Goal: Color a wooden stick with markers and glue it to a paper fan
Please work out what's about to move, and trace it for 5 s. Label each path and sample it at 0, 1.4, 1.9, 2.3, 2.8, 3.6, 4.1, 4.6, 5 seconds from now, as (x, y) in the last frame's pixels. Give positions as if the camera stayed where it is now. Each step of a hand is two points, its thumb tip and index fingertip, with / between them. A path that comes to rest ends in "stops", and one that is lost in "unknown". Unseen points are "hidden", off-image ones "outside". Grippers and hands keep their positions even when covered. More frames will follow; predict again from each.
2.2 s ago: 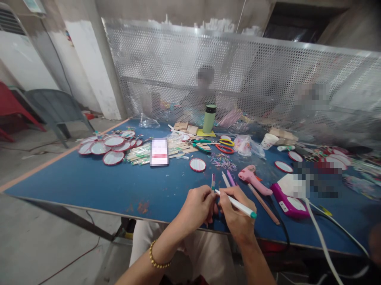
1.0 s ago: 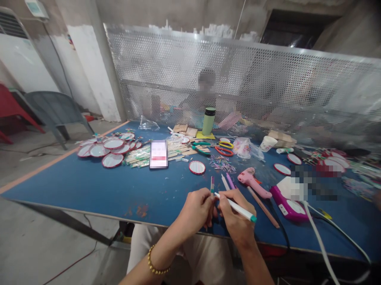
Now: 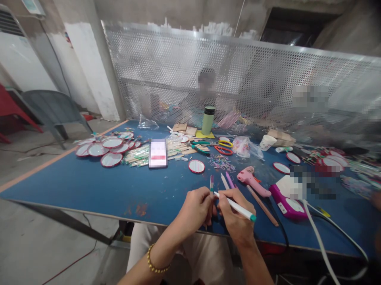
left hand: (218, 193)/(213, 208) (213, 202)/(215, 206) stops

